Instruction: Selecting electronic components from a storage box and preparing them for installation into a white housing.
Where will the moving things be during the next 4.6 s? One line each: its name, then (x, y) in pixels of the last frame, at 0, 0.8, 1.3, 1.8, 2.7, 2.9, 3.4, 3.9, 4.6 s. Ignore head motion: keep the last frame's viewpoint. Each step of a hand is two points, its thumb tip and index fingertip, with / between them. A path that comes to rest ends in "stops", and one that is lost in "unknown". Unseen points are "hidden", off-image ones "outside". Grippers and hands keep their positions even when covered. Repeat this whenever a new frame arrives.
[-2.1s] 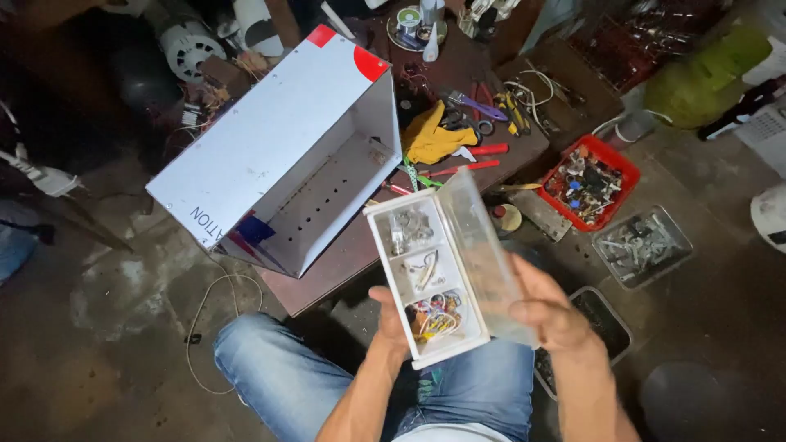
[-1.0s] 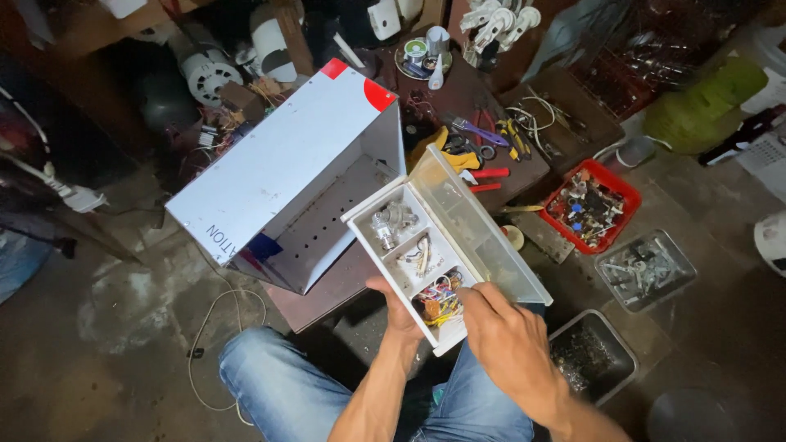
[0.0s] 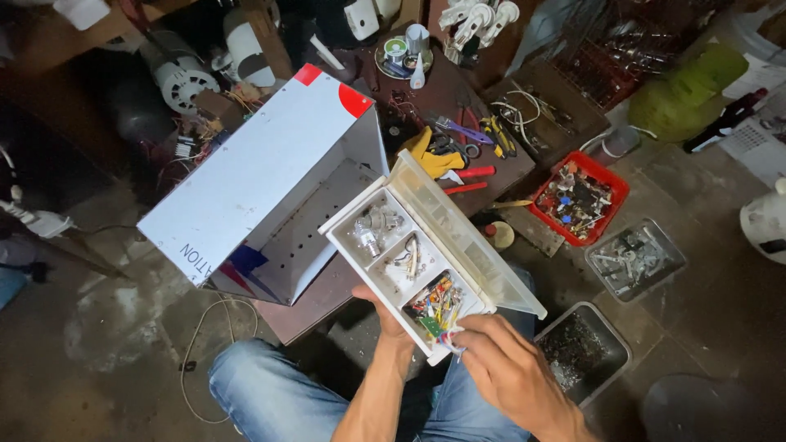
white compartment box with clear lid: (415, 266) (421, 270) (423, 271) (429, 273) (424, 275) (425, 275) (424, 276) (426, 276) (431, 282)
left hand: (363, 296)/(413, 252) (369, 304)/(420, 261) (371, 304)/(421, 266) (377, 306)/(425, 264) (369, 306)/(415, 261) (370, 307)/(414, 264) (368, 307)/(419, 264) (371, 311)/(414, 266) (378, 314)/(419, 266)
right hand: (462, 355)/(457, 340) (455, 304)/(458, 300) (459, 303)/(458, 289) (458, 301)/(469, 283) (459, 324)/(449, 297) (459, 325)/(447, 302) (475, 329)/(464, 309) (450, 323)/(468, 332) (470, 338)/(460, 338)

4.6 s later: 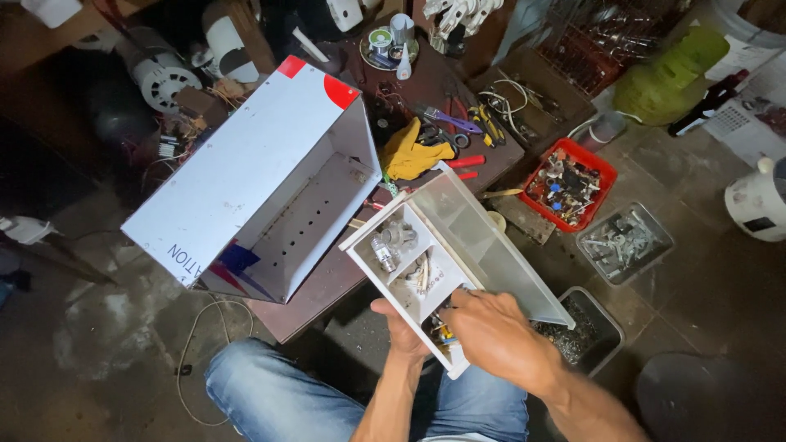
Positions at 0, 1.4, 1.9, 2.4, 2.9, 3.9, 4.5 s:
small orange circuit board with wires: hidden (479, 315) (489, 383) (482, 384) (470, 368) (464, 388) (412, 378)
right hand: (468, 330)/(458, 330) (471, 326)/(474, 291) (488, 390)/(479, 375) (484, 391)/(475, 372) (474, 379)/(467, 356) (470, 400)/(463, 383) (413, 390)/(419, 364)

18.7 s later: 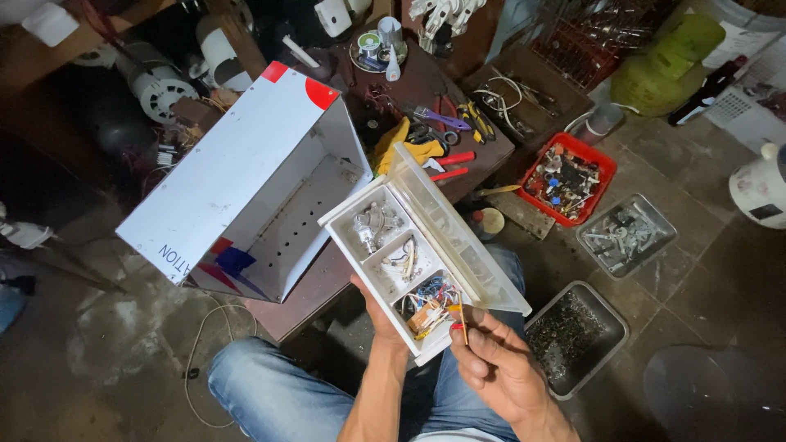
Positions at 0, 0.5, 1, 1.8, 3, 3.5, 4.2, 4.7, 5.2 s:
white compartment box with clear lid: hidden hidden (410, 268) (412, 271) hidden hidden (161, 403) (200, 372) (218, 348)
small orange circuit board with wires: (462, 323) (519, 369) (482, 351) (466, 344) (478, 309) (413, 310) (402, 306) (373, 294) (387, 307)
right hand: (475, 336)/(455, 315) (513, 382)/(506, 371) (474, 379)/(457, 329) (458, 352)/(445, 310) (471, 324)/(456, 295) (423, 325)/(393, 290) (407, 309)/(399, 294) (378, 296)/(373, 271) (394, 309)/(393, 293)

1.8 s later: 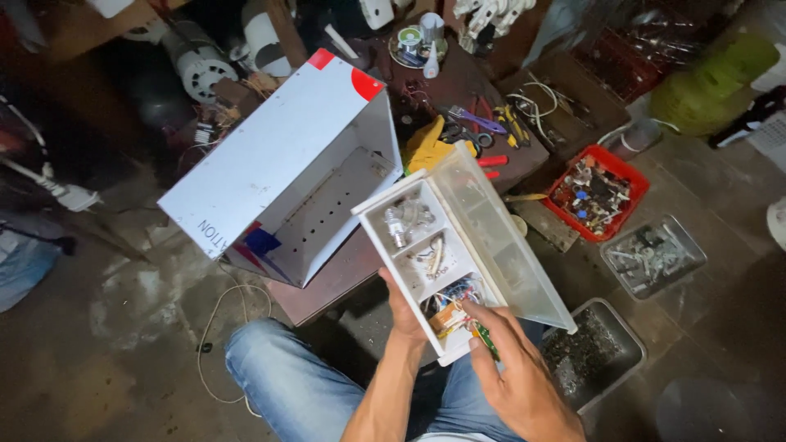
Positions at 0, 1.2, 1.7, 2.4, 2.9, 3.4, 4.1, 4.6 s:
white compartment box with clear lid: (440, 262) hidden hidden (175, 368) (213, 343) (230, 321) (215, 310) (215, 310)
small orange circuit board with wires: (485, 340) (498, 307) (432, 302) (418, 298) (391, 282) (403, 298) (380, 261) (347, 218)
right hand: (476, 348)/(466, 304) (489, 322)/(475, 291) (441, 317)/(413, 280) (424, 301)/(416, 285) (396, 285)/(393, 260) (410, 300)/(409, 284) (385, 265)/(389, 245) (355, 227)/(358, 208)

